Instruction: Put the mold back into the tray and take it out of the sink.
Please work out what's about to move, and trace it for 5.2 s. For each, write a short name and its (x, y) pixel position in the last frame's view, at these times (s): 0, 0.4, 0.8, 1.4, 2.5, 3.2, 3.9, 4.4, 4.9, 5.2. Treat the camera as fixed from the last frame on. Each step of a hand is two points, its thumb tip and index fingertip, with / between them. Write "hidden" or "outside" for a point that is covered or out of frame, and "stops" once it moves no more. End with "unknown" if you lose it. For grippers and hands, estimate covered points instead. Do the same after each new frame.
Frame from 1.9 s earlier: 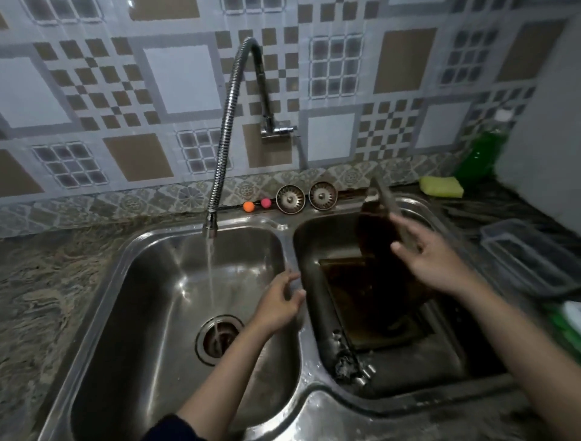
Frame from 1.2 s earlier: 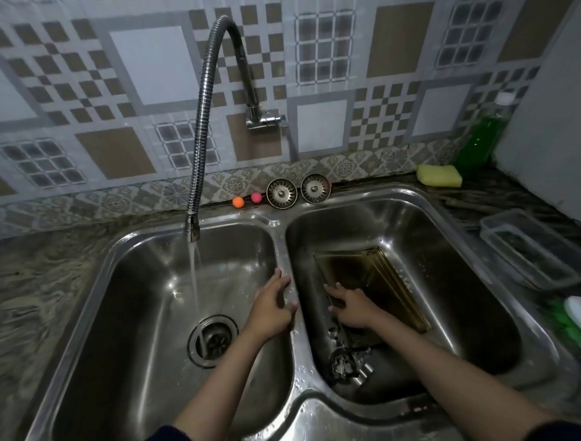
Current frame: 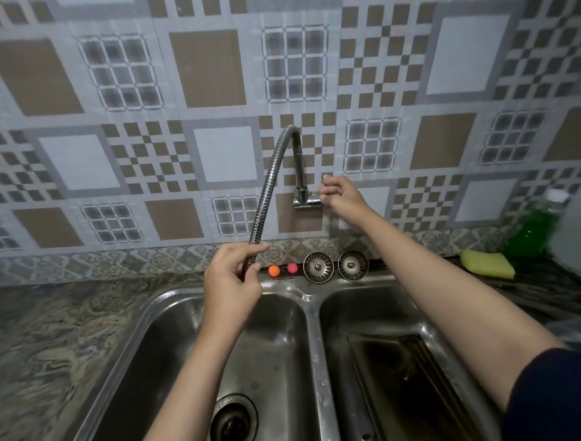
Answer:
bunch of metal cookie cutter molds: outside outside outside outside outside outside outside outside (431, 425) (426, 413)
left hand: (256, 262)/(271, 243) (384, 409)/(385, 395) outside (388, 438)/(373, 402) outside outside outside outside outside/(426, 404) (423, 432)/(411, 384)
right hand: (322, 199)/(322, 184) (391, 415)/(384, 412) outside outside outside outside outside outside outside/(428, 392) outside/(427, 387)

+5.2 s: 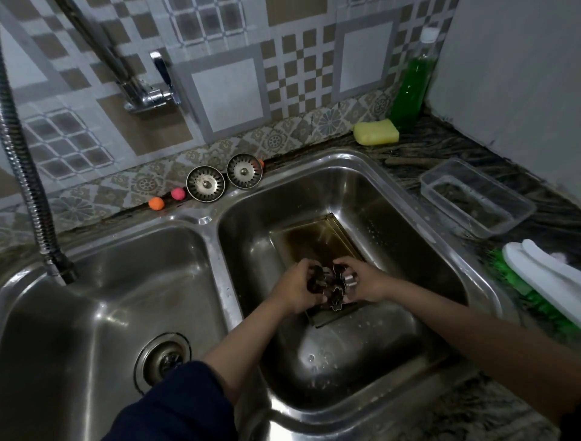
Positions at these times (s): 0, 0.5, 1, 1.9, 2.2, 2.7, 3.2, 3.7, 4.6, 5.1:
stained metal baking tray: (320, 259) (320, 260) (307, 254) (368, 85) (389, 69) (479, 21) outside outside hidden outside
stained metal baking tray: hidden hidden hidden (426, 72) (448, 54) (558, 3) outside outside outside outside
bunch of metal cookie cutter molds: (332, 284) (330, 280) (325, 271) (372, 162) (387, 152) (446, 141) (548, 166) (428, 266) outside outside
left hand: (328, 301)/(317, 266) (337, 293)/(314, 268) (331, 275)/(299, 251) (381, 183)/(340, 119) (391, 159)/(357, 104) (453, 145)/(414, 77) (546, 167)/(479, 63) (428, 246)/(393, 161) outside outside
right hand: (343, 303)/(332, 263) (346, 258)/(354, 254) (334, 262)/(344, 235) (388, 151)/(395, 110) (399, 138)/(411, 100) (465, 130)/(480, 80) (570, 153)/outside (468, 251)/(495, 190) outside outside

